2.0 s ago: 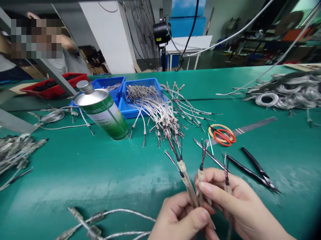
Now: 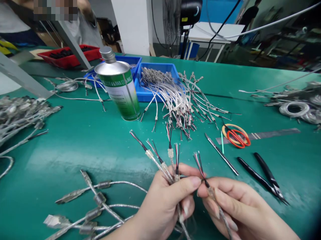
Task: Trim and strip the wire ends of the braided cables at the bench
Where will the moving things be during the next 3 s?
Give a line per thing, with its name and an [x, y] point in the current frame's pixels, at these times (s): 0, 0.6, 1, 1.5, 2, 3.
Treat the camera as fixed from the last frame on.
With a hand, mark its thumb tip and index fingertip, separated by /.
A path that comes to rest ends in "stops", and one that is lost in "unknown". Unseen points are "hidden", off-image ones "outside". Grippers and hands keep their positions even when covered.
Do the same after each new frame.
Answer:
bunch of silver braided cables: [173, 181] [174, 182] [173, 183] [174, 183] [174, 186] [171, 188]
right hand: [207, 189]/[202, 203] [206, 189]/[200, 203] [204, 190]/[196, 197] [206, 196]/[201, 201] [203, 198]/[204, 200] [199, 196]/[198, 192]

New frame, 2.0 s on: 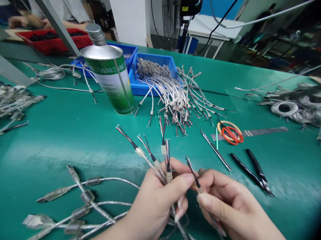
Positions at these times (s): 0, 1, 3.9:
left hand: [193, 174]/[189, 179] [191, 175]/[187, 177] [193, 183]/[190, 189]
right hand: [198, 195]/[198, 196] [194, 192]/[193, 189] unknown

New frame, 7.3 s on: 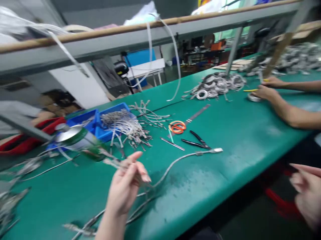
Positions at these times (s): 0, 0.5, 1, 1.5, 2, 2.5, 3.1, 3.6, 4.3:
bunch of silver braided cables: [128, 170] [133, 177] [123, 177] [124, 179] [122, 178] [123, 178] [124, 178] [128, 175] [137, 172]
left hand: [136, 164]/[138, 154] [140, 170]/[152, 174] [132, 165]/[135, 167] [134, 166]/[135, 167] [132, 164]/[133, 169] [133, 164]/[133, 167] [133, 163]/[136, 168] [133, 164]/[135, 165] [142, 168]/[144, 166]

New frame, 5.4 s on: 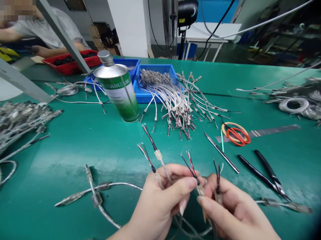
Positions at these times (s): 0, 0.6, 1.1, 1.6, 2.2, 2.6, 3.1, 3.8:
bunch of silver braided cables: [181, 190] [179, 190] [181, 197] [180, 193] [204, 202] [190, 197] [187, 192] [187, 192]
left hand: [197, 178]/[193, 178] [193, 176]/[191, 179] [198, 182]/[197, 181] [192, 173]/[199, 182] [205, 183]/[219, 222] [196, 176]/[193, 176] [191, 172]/[188, 178] [192, 171]/[193, 178]

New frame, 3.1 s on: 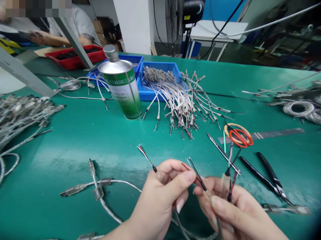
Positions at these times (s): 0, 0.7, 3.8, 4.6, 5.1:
bunch of silver braided cables: [191, 192] [190, 192] [195, 186] [204, 198] [206, 197]
left hand: [195, 171]/[191, 177] [196, 170]/[196, 178] [201, 176]/[201, 181] [214, 192]/[207, 188] [210, 195]/[212, 192]
right hand: [211, 196]/[196, 196] [207, 188]/[202, 208] [210, 186]/[209, 194] [225, 198]/[223, 200] [218, 192]/[216, 185]

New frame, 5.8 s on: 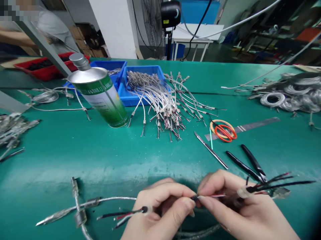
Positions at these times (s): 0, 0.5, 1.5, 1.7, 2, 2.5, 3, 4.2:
bunch of silver braided cables: [193, 201] [192, 201] [190, 195] [191, 194] [193, 195] [193, 197] [193, 197] [189, 192]
left hand: [192, 200]/[199, 206] [192, 198]/[197, 203] [191, 197]/[190, 196] [189, 194]/[189, 194] [191, 199]/[193, 199] [192, 198]/[193, 195] [194, 195]/[195, 193] [196, 193]/[188, 195]
right hand: [199, 197]/[201, 203] [199, 193]/[201, 200] [201, 186]/[201, 194] [202, 185]/[208, 198] [203, 187]/[206, 198] [201, 191]/[203, 201] [197, 191]/[198, 204] [193, 185]/[195, 188]

